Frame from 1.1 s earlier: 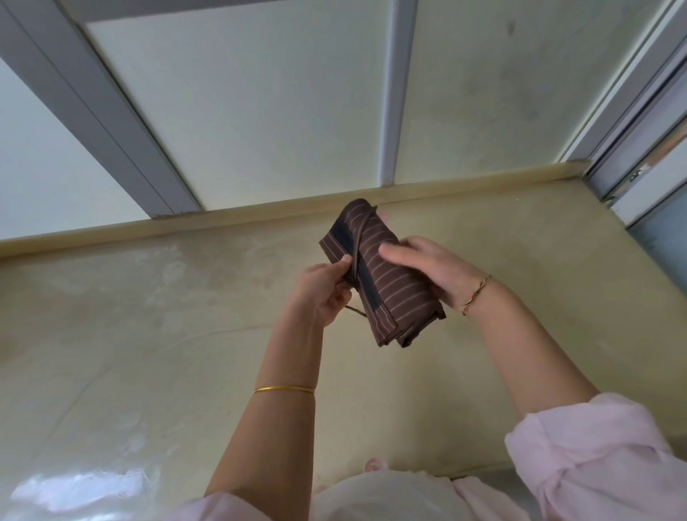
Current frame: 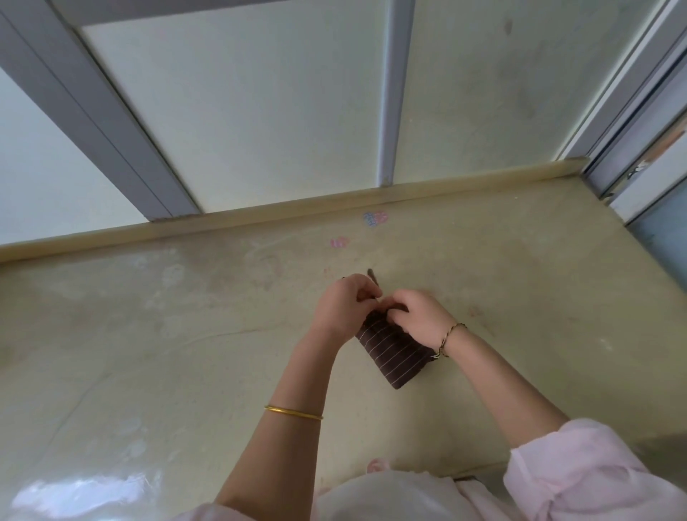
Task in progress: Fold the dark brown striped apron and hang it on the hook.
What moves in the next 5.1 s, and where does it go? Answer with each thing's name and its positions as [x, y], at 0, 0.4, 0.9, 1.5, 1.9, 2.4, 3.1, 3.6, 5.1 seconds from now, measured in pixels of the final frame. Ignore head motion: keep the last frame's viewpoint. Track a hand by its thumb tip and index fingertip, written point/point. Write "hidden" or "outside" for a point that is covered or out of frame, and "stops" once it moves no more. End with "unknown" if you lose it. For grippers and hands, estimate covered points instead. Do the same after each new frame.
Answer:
dark brown striped apron: [391, 344] [383, 343] [385, 346] [383, 340] [381, 347] [372, 347] [359, 342] [359, 346] [372, 336]
left hand: [375, 302]/[380, 293] [360, 312]/[375, 319] [372, 306]/[374, 318] [372, 314]/[378, 307] [364, 313]/[378, 302] [367, 311]/[365, 303] [343, 305]/[340, 317] [370, 316]/[370, 310] [361, 310]/[367, 311]
right hand: [388, 310]/[376, 308] [374, 303]/[371, 306] [378, 309]/[369, 284] [373, 322]/[382, 322] [390, 304]/[379, 306] [379, 312]/[371, 312] [383, 319]/[391, 336] [365, 303]/[367, 311] [376, 309]/[370, 307]

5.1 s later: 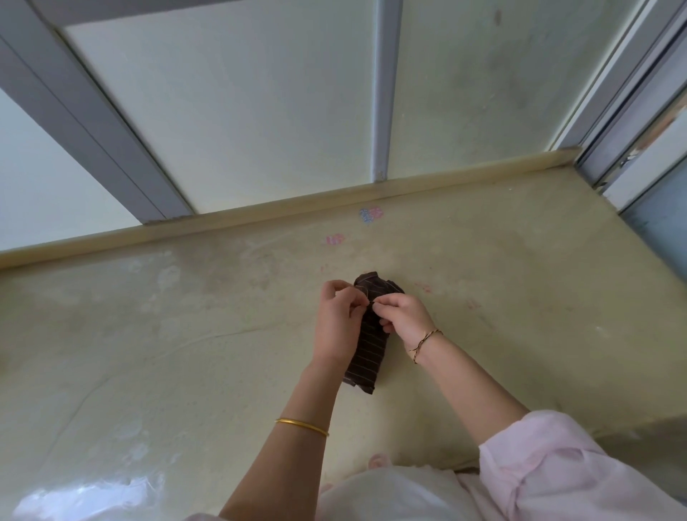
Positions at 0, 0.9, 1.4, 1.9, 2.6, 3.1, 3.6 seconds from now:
dark brown striped apron: [370, 332] [365, 328] [369, 314] [429, 195] outside hidden outside
left hand: [358, 306]/[365, 307] [345, 305]/[346, 308] [359, 294]/[349, 280] [462, 157]/[429, 134] outside unknown
right hand: [374, 305]/[368, 303] [394, 310]/[402, 301] [388, 296]/[388, 288] [436, 170]/[437, 151] outside unknown

